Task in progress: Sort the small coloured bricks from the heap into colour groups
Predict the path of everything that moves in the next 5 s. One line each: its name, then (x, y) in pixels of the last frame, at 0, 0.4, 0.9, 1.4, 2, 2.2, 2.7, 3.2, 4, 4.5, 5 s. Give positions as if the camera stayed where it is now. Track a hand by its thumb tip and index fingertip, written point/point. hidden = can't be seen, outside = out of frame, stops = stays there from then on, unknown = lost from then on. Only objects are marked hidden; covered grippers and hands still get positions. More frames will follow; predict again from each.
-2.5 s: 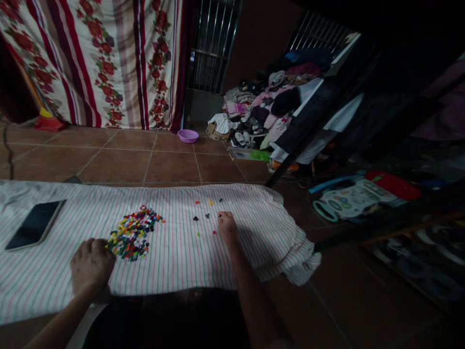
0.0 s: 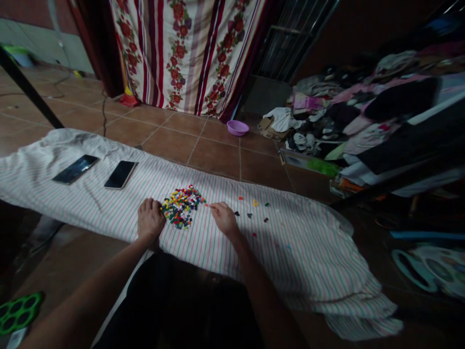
small tan brick: hidden hidden hidden (182, 206) (214, 214) (231, 217) (271, 223) (284, 224) (283, 225) (281, 225) (279, 225)
right hand: (213, 210)/(207, 207) (174, 211)/(168, 210) (173, 210)/(170, 210) (183, 213)/(180, 211) (215, 218)/(211, 216) (231, 221)/(226, 218) (274, 228)/(269, 223) (286, 229)/(281, 225) (284, 230)/(280, 226) (252, 218)/(250, 214) (180, 221)/(175, 218)

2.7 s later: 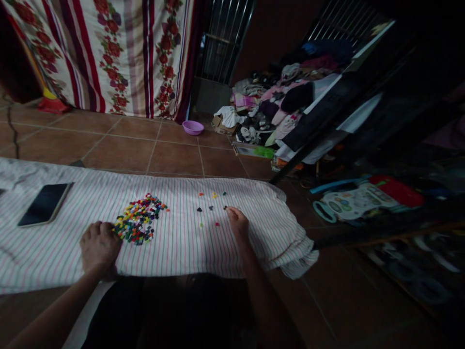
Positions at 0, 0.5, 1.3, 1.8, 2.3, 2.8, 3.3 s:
small tan brick: (227, 208) (239, 206) (238, 207) (236, 208) stops
right hand: (230, 212)/(227, 209) (242, 210)/(238, 207) (240, 211)/(237, 209) (212, 209)/(210, 206) (139, 235)/(133, 233) (137, 233)/(133, 234) (141, 234)/(138, 233)

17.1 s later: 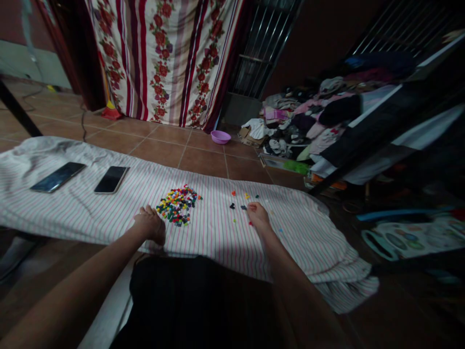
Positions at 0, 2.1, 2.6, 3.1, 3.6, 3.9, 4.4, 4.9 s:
small dark brown brick: hidden hidden hidden (190, 198) (199, 196) stops
right hand: (248, 208)/(247, 207) (191, 202)/(185, 196) (186, 202)/(184, 198) (191, 200)/(188, 198) (200, 196)/(199, 195) stops

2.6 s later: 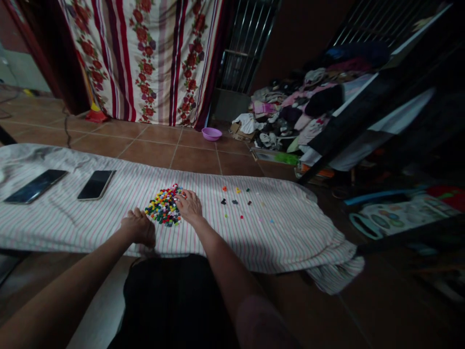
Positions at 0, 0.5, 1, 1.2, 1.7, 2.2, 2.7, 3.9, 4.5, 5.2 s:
small dark brown brick: hidden (181, 197) (190, 194) (189, 194) (191, 193) (191, 194) (240, 203) (250, 203) stops
right hand: (177, 201)/(174, 198) (181, 199)/(179, 197) (190, 195)/(189, 193) (190, 194)/(190, 194) (191, 194)/(190, 193) (192, 195)/(191, 194) (241, 206)/(240, 203) (222, 199)/(217, 196) (189, 195)/(184, 193) (187, 196)/(188, 196)

